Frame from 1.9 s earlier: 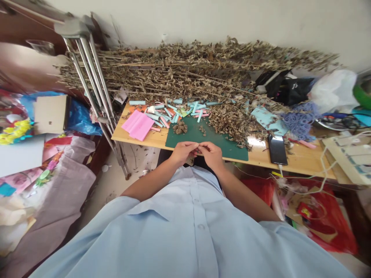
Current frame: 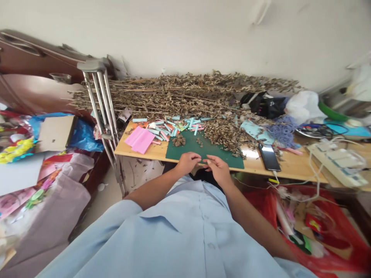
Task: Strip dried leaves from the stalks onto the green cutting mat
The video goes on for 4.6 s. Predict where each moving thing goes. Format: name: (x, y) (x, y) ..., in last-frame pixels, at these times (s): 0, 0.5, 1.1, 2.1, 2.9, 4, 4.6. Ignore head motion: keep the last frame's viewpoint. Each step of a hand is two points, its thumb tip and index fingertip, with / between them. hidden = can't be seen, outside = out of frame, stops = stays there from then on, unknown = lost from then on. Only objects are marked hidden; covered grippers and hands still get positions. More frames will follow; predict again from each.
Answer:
small rolled wad of dried leaves: (203, 161) hidden hidden (200, 149) stops
left hand: (200, 159)/(202, 158) (190, 152)/(192, 153) (193, 152)/(193, 154) (201, 150)/(199, 149) stops
right hand: (208, 160)/(207, 156) (214, 150)/(212, 149) (214, 152)/(212, 150) (202, 151)/(200, 146) (202, 152)/(199, 150) stops

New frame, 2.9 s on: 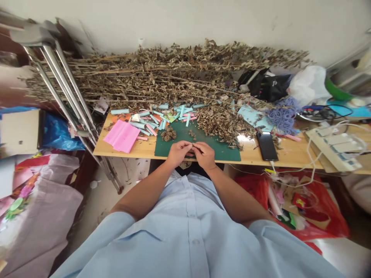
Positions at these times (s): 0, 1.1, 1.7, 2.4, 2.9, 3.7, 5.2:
right hand: (194, 147)/(191, 145) (194, 146)/(192, 144) (194, 147)/(192, 145) (195, 148)/(194, 144) (195, 148)/(195, 143) (196, 148)/(196, 140) (199, 154)/(198, 147)

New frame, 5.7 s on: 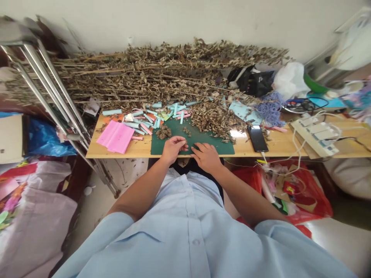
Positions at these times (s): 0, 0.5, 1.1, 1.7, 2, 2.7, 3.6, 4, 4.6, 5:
light blue paper tube: (182, 117) (182, 117) (182, 117) (182, 117) (182, 117) (186, 117) (184, 144) (180, 137) (185, 142) (186, 146)
left hand: (187, 141)/(185, 140) (186, 141)/(184, 140) (188, 142)/(185, 141) (188, 141)/(189, 143) (189, 142)/(191, 141) (184, 125)/(186, 124) (182, 146)/(183, 144) (182, 141)/(181, 135) (184, 147)/(186, 136) (189, 152)/(187, 137)
right hand: (193, 155)/(191, 148) (192, 158)/(191, 159) (190, 146)/(189, 140) (190, 143)/(186, 142) (192, 143)/(189, 141) (193, 142)/(190, 140) (194, 141)/(193, 140) (194, 142)/(192, 141) (193, 142)/(192, 141) (193, 145)/(192, 144)

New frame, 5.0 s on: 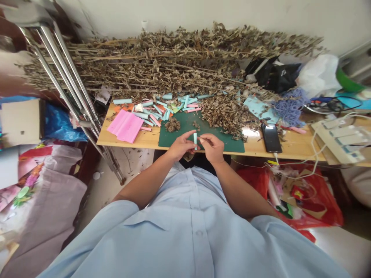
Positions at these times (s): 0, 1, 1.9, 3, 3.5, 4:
small rolled wad of dried leaves: (200, 138) (206, 134) (201, 140) (199, 140) hidden hidden
left hand: (198, 146)/(196, 131) (199, 143)/(200, 139) stops

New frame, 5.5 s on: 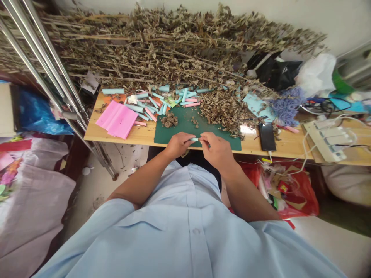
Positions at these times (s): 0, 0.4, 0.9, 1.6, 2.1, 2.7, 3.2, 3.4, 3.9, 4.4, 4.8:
right hand: (204, 142)/(199, 137) (203, 142)/(199, 139) (204, 145)/(199, 143) (201, 145)/(197, 142) (201, 144)/(197, 143) (206, 134)/(203, 132) (198, 128)/(196, 128) (202, 128)/(201, 128) (202, 140)/(201, 138) (200, 141)/(197, 141) (202, 141)/(198, 140)

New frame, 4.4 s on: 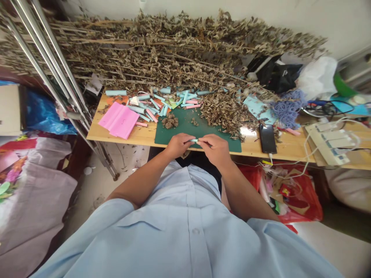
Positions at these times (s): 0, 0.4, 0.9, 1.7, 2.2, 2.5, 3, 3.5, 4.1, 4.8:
right hand: (200, 142)/(197, 142) (201, 142)/(198, 141) (203, 142)/(198, 144) (202, 141)/(199, 135) (204, 141)/(205, 132) (201, 142)/(198, 136) (201, 142)/(201, 132) (202, 142)/(197, 132) (209, 129)/(207, 123) (202, 128)/(204, 122)

